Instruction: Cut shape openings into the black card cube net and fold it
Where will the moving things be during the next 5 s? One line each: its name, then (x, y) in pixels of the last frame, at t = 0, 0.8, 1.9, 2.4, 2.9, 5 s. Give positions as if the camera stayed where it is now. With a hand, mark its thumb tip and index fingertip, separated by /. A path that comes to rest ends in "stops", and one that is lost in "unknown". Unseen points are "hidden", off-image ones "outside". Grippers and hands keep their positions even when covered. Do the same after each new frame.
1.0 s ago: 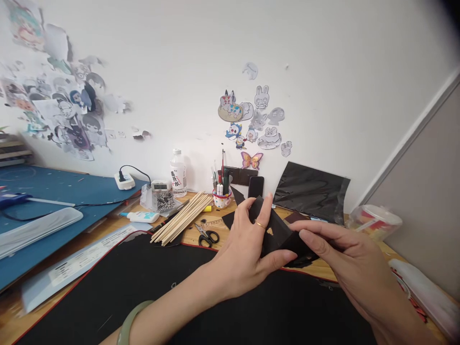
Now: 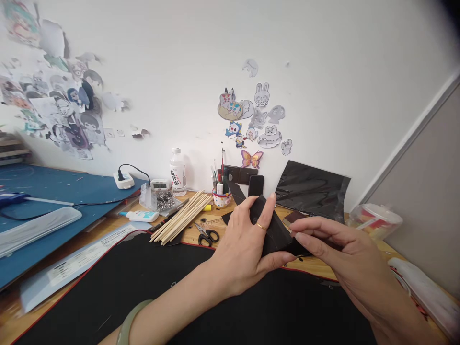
black card cube net with cut-outs: (275, 231) (276, 231) (215, 190) (266, 228) (273, 230) (266, 231)
left hand: (292, 254)/(274, 195) (294, 262)/(276, 196) (192, 183)/(196, 175) (226, 217)/(231, 198) (248, 220)/(231, 193) (275, 252)/(244, 180)
right hand: (297, 234)/(290, 228) (296, 236)/(288, 231) (297, 325)/(270, 288) (274, 252)/(278, 201) (276, 238)/(271, 207) (286, 225)/(270, 219)

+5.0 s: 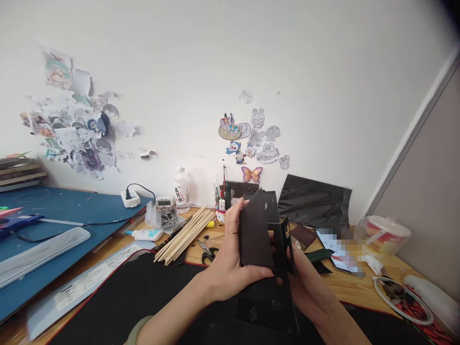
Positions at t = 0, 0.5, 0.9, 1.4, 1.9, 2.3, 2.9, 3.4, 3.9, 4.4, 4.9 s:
black card cube net with cut-outs: (264, 249) (265, 248) (264, 249) (258, 246) (257, 245) (256, 248) (257, 250) (252, 249) (262, 262) (275, 282) (272, 287)
left hand: (273, 270)/(242, 200) (285, 304)/(259, 199) (279, 294)/(273, 215) (274, 276)/(267, 214) (274, 272)/(263, 215) (269, 273)/(266, 219) (276, 291)/(270, 217) (262, 271)/(266, 220) (271, 299)/(283, 237) outside/(308, 251) outside/(310, 257)
right hand: (284, 242)/(269, 236) (278, 239)/(263, 231) (274, 245)/(260, 234) (271, 247)/(258, 235) (271, 246)/(257, 235) (267, 249)/(256, 237) (265, 250)/(256, 239) (266, 253)/(253, 239) (284, 245)/(278, 243) (285, 251)/(277, 254) (282, 258)/(278, 265)

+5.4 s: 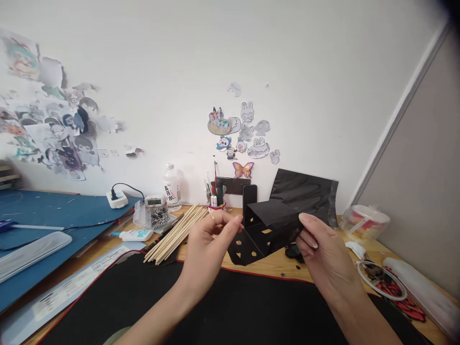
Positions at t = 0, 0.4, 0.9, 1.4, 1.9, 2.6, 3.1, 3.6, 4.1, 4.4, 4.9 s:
black card cube net with cut-outs: (267, 228) (268, 230) (264, 235) (261, 219) (261, 218) (260, 226) (259, 229) (259, 227) (261, 224) (262, 228) (266, 286)
left hand: (240, 216)/(241, 229) (262, 237)/(259, 241) (256, 233)/(255, 233) (250, 223)/(246, 228) (248, 226)/(243, 232) (249, 224)/(244, 227) (251, 228)/(247, 232) (251, 231)/(247, 234) (253, 230)/(249, 234) (249, 227)/(246, 229) (253, 296)/(251, 302)
right hand: (301, 215)/(302, 222) (293, 222)/(291, 226) (285, 224)/(285, 224) (282, 228)/(284, 226) (284, 227)/(286, 227) (285, 224)/(284, 217) (282, 227)/(282, 222) (284, 228)/(283, 223) (284, 228)/(286, 222) (282, 227)/(286, 222) (288, 290)/(292, 288)

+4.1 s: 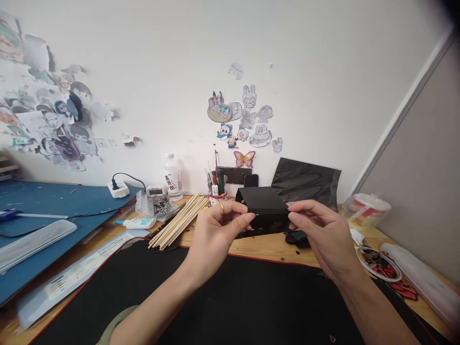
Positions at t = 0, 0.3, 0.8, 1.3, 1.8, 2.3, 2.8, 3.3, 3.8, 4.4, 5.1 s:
black card cube net with cut-outs: (264, 209) (264, 214) (267, 268) (269, 300) (265, 305) (253, 302) (254, 297) (256, 298) (251, 296) stops
left hand: (255, 215)/(252, 219) (252, 212)/(249, 214) (254, 278)/(252, 283) (255, 263)/(266, 254) (270, 337)/(282, 267) (256, 306)/(262, 268) (256, 300)/(266, 271) (261, 300)/(265, 259) (259, 309)/(269, 267) (257, 307)/(268, 268) (258, 311)/(268, 271)
right hand: (288, 213)/(289, 207) (285, 212)/(289, 207) (289, 272)/(292, 271) (299, 285)/(301, 280) (288, 281)/(283, 274) (267, 266)/(263, 257) (260, 260)/(262, 249) (266, 258)/(264, 252) (271, 255)/(266, 253) (268, 259)/(269, 264) (272, 315)/(265, 259)

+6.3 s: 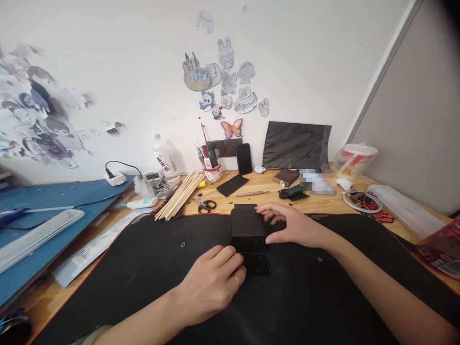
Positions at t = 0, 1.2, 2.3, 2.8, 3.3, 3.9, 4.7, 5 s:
black card cube net with cut-outs: (249, 233) (250, 229) (249, 232) (247, 229) (245, 228) (242, 227) (243, 231) (248, 229)
left hand: (241, 275)/(244, 272) (242, 247)/(240, 247) (243, 248)/(241, 240) (248, 260)/(232, 217) (245, 247)/(230, 218) (247, 246)/(228, 213) (250, 260)/(234, 209) (248, 255)/(235, 211)
right hand: (268, 241)/(257, 213) (269, 249)/(255, 220) (254, 252)/(251, 228) (254, 244)/(254, 228) (251, 242)/(252, 229) (248, 239)/(242, 228) (249, 238)/(241, 224) (260, 219)/(251, 205)

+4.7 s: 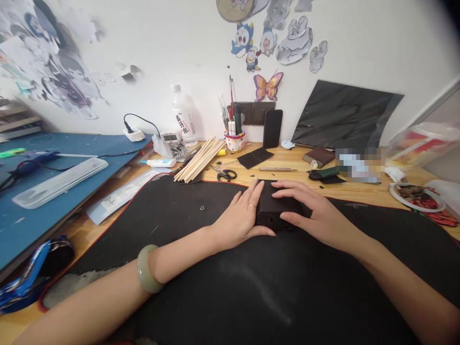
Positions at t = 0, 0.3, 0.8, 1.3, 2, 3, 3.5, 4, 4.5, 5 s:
black card cube net with cut-outs: (275, 206) (279, 205) (282, 205) (272, 200) (261, 190) (270, 204) (278, 198) (287, 193) (268, 197) (271, 196)
left hand: (278, 236)/(266, 180) (275, 231)/(266, 183) (272, 227)/(264, 183) (268, 207)/(252, 175) (248, 184)/(249, 181) (253, 170)/(273, 186) (248, 170)/(256, 171) (281, 212)/(260, 173) (270, 210)/(266, 174) (273, 228)/(261, 178)
right hand: (283, 214)/(272, 198) (301, 195)/(290, 179) (321, 210)/(309, 187) (304, 214)/(289, 186) (289, 211)/(295, 166) (291, 209)/(287, 199) (306, 195)/(307, 195) (309, 212)/(302, 213) (310, 204)/(308, 185) (288, 203)/(292, 209)

